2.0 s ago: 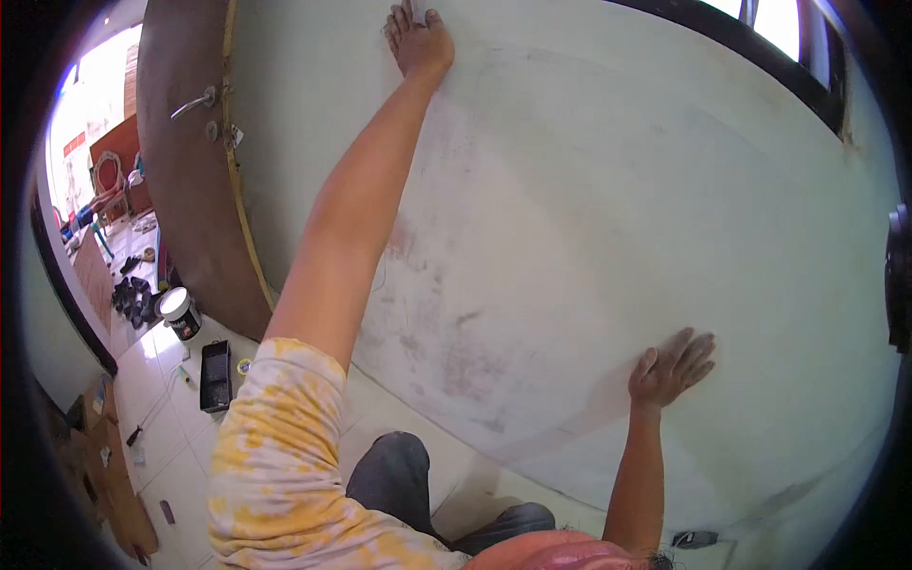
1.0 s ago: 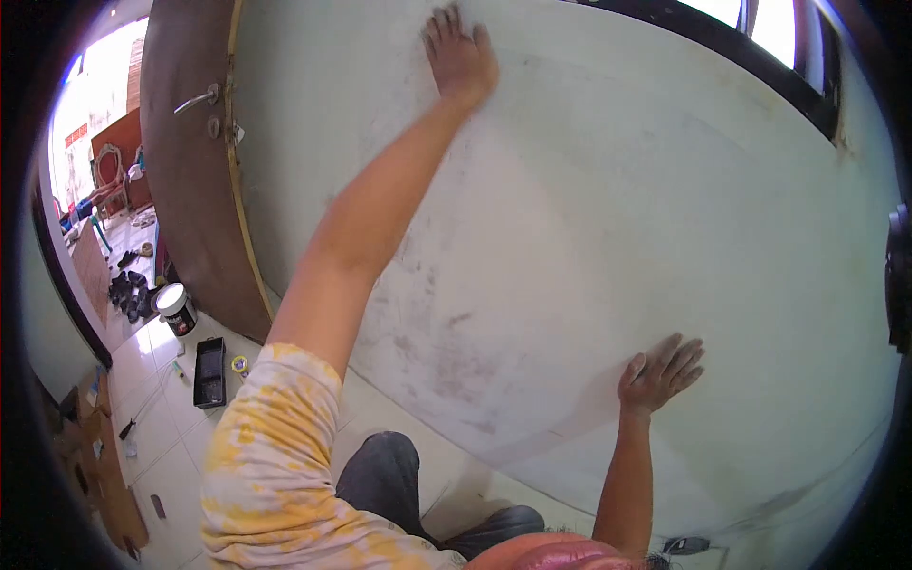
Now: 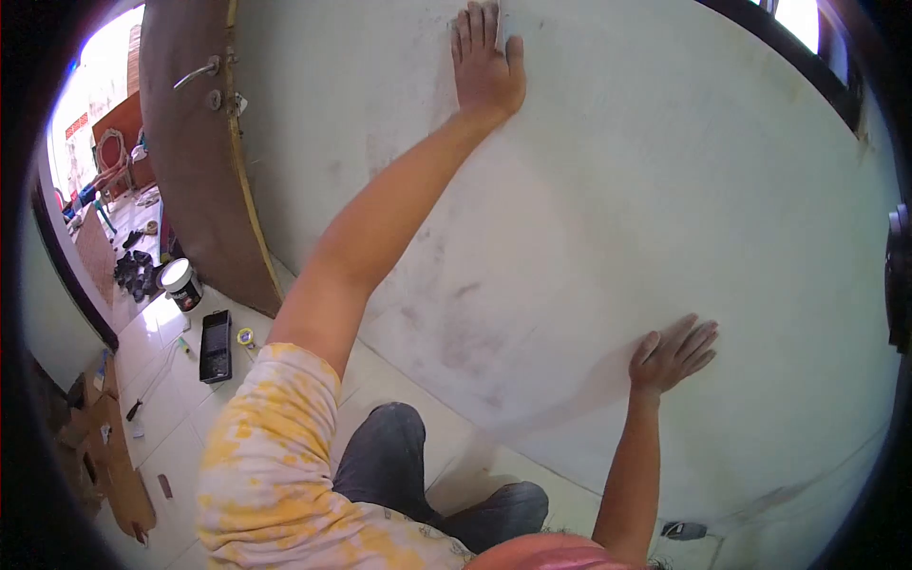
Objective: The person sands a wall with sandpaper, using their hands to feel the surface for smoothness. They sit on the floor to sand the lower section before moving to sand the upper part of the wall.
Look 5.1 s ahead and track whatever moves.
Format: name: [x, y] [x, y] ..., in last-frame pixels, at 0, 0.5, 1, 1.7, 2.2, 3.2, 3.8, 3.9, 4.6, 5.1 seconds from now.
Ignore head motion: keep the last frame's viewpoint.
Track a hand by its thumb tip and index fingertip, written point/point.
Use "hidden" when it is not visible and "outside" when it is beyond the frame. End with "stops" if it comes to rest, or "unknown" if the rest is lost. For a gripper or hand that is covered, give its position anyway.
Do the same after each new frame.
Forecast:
folded sandpaper sheet: [482, 26] [450, 59] [461, 138] [409, 149] [397, 182] [433, 297] [500, 329] [506, 285] [611, 193] [655, 246]
left hand: [508, 30]/outside [477, 63]/[451, 31] [484, 142]/[463, 105] [441, 160]/[410, 140] [426, 187]/[394, 174] [451, 288]/[432, 296] [517, 334]/[501, 302] [529, 305]/[522, 268] [620, 244]/[633, 198] [652, 282]/[680, 244]

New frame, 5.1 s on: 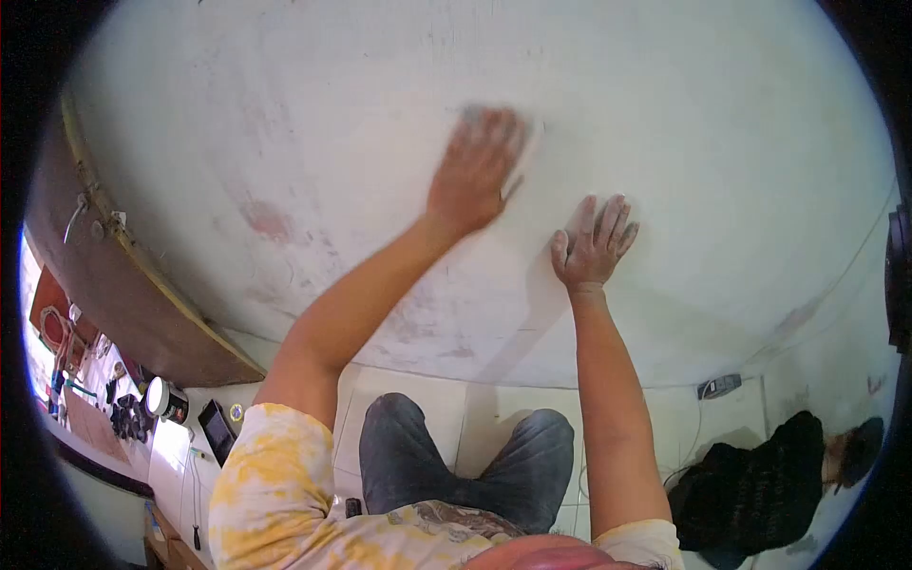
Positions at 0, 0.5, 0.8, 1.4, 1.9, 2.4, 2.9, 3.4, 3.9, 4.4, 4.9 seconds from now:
folded sandpaper sheet: [499, 134] [522, 75] [548, 63] [602, 42] [616, 26] [634, 18] [700, 20] [691, 25] [683, 30] [642, 5] [522, 68]
left hand: [518, 171]/[522, 119] [550, 102]/[555, 43] unknown

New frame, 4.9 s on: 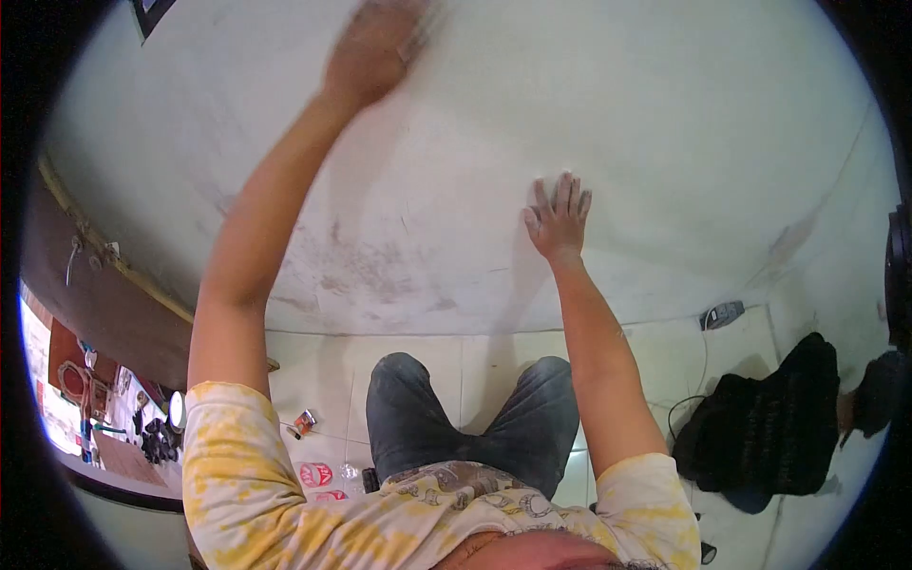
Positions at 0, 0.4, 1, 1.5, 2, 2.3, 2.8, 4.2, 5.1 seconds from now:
folded sandpaper sheet: [410, 20] [468, 162] [478, 325] [532, 267] [475, 68] [457, 45] [451, 61] [478, 44] [488, 13]
left hand: [419, 38]/outside [480, 180]/[478, 139] [428, 339]/[438, 343] [352, 357]/[354, 361] [363, 376]/[361, 380] [360, 377]/[359, 386] stops
right hand: [525, 210]/[538, 177] [511, 282]/[520, 266] [491, 322]/[486, 309] [530, 275]/[537, 253] [463, 87]/[456, 44] [441, 61]/[439, 14] [458, 87]/[433, 41] [500, 59]/[472, 27] [526, 22]/outside

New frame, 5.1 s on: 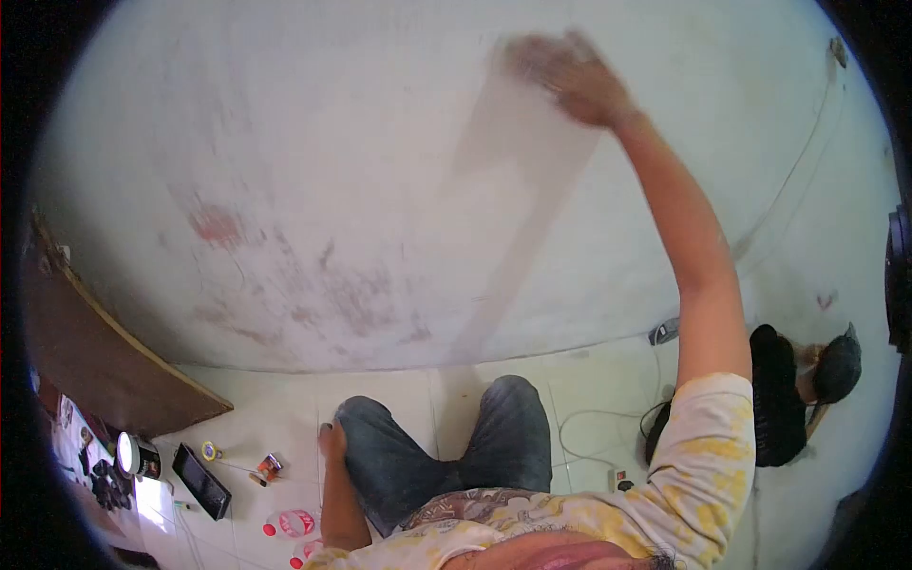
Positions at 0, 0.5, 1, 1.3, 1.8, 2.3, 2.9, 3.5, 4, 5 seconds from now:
folded sandpaper sheet: [534, 61] [590, 27] [594, 58] [533, 131] [549, 185] [540, 154] [542, 120] [514, 92] [481, 154] [546, 171]
left hand: [333, 419]/[331, 427] [336, 417]/[333, 424] [340, 415]/[336, 422] [340, 414]/[336, 422] [343, 416]/[336, 421] [341, 412]/[337, 420] [344, 409]/[339, 420] [344, 411]/[341, 420] [368, 392]/[353, 391] [336, 417]/[332, 420]
right hand: [564, 76]/[534, 44] [591, 33]/[580, 2] [605, 78]/[596, 58] [551, 139]/[538, 115] [534, 191]/[546, 161] [515, 161]/[535, 127] [518, 134]/[536, 98] [486, 100]/[513, 65] [458, 161]/[475, 126] [512, 183]/[553, 165]

